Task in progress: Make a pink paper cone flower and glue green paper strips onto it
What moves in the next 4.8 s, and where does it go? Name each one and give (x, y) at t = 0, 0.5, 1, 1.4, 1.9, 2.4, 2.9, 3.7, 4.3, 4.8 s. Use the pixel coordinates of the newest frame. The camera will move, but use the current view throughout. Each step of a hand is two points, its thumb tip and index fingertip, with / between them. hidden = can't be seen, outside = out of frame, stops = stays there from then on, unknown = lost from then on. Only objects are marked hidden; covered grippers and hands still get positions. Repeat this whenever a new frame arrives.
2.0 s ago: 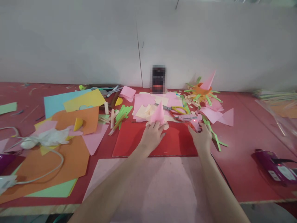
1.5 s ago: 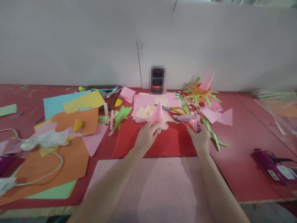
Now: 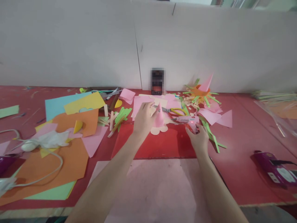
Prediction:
pink hot glue gun: (190, 121) (190, 121) (190, 121) (190, 121) (190, 121) (190, 121) (191, 120) (205, 126) (208, 130) (205, 126)
left hand: (157, 110)/(155, 105) (155, 104)/(156, 103) (159, 129)/(152, 113) (158, 131)/(151, 116) (160, 131)/(149, 114) (162, 136)/(161, 132) (162, 132)/(160, 134) (156, 129)/(158, 130) (158, 130)/(159, 132) (162, 131)/(163, 130)
right hand: (187, 127)/(194, 124) (187, 127)/(193, 124) (187, 127)/(193, 124) (187, 127)/(194, 124) (187, 127)/(193, 124) (188, 127)/(194, 125) (187, 127)/(194, 125) (207, 128)/(216, 125) (186, 120)/(185, 120) (202, 129)/(213, 129)

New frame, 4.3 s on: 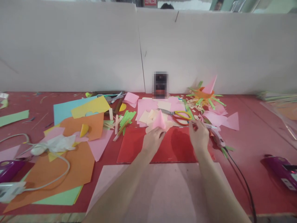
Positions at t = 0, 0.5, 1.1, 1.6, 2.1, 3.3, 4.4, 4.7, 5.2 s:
pink hot glue gun: (215, 133) (211, 129) (210, 118) (185, 126) (184, 127) (184, 126) (195, 124) stops
right hand: (192, 123)/(190, 123) (209, 132)/(220, 131) (206, 126)/(215, 125) (186, 132)/(191, 127) (185, 133)/(189, 129) (183, 132)/(189, 128) (191, 130)/(199, 126) stops

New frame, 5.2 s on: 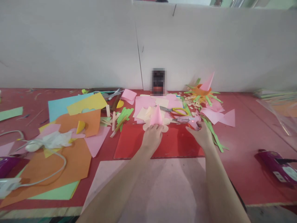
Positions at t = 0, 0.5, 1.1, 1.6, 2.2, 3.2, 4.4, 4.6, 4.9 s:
pink paper cone flower with cream petals: (156, 118) (156, 119) (158, 118) (157, 120) (157, 117) (162, 115) (162, 114) (164, 116) (164, 115)
pink hot glue gun: (191, 120) (191, 120) (196, 118) (224, 119) (219, 124) stops
left hand: (159, 133)/(163, 130) (159, 133)/(162, 131) (161, 127)/(152, 110) (161, 126)/(150, 110) (161, 124)/(147, 109) (155, 119)/(156, 122) (160, 123)/(160, 124) stops
right hand: (187, 127)/(195, 122) (187, 127)/(195, 122) (193, 124)/(201, 122) (218, 124)/(227, 123) (179, 116)/(173, 119) (168, 122)/(167, 120) (166, 123)/(166, 122) (164, 124)/(166, 122) (164, 125)/(166, 123)

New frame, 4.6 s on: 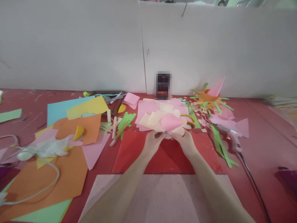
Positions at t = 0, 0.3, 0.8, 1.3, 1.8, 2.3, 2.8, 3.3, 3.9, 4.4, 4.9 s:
left hand: (166, 133)/(166, 133) (166, 133)/(166, 133) (161, 130)/(161, 124) (167, 134)/(167, 134) (163, 130)/(164, 132) (165, 131)/(165, 132) (163, 130)/(163, 134) (164, 130)/(163, 133) (167, 134)/(167, 131) (164, 133)/(164, 134) (163, 131)/(164, 132)
right hand: (170, 133)/(171, 129) (170, 134)/(171, 131) (180, 126)/(178, 125) (178, 128)/(176, 128) (182, 125)/(173, 126) (175, 129)/(172, 129) (172, 133)/(169, 127) (180, 125)/(173, 128) (178, 127)/(173, 129) (177, 127)/(171, 126) (172, 132)/(172, 130)

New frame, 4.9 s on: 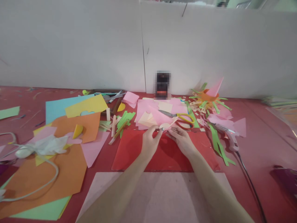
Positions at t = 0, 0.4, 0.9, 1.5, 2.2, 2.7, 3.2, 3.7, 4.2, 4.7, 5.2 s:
left hand: (162, 130)/(163, 131) (153, 124)/(153, 126) (154, 123)/(155, 124) (155, 124)/(155, 127) (160, 126)/(157, 122) (162, 127)/(160, 124) (166, 133)/(164, 131) (165, 130)/(163, 126) (168, 134)/(167, 129) (167, 132)/(164, 129) (168, 134)/(165, 133)
right hand: (171, 131)/(171, 129) (181, 125)/(182, 126) (180, 125)/(180, 125) (175, 128)/(174, 124) (175, 128)/(174, 124) (176, 127)/(176, 127) (174, 128)/(175, 128) (173, 129)/(173, 129) (173, 129)/(174, 130) (174, 129)/(174, 131) (174, 129)/(174, 132)

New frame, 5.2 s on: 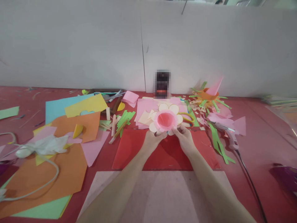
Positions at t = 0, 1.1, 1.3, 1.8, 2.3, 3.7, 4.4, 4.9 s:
right hand: (174, 128)/(174, 131) (175, 127)/(173, 125) (172, 129)/(171, 126) (172, 128)/(170, 126) (177, 126)/(174, 127) (176, 126)/(173, 127) (176, 126)/(173, 127) (180, 124)/(179, 123)

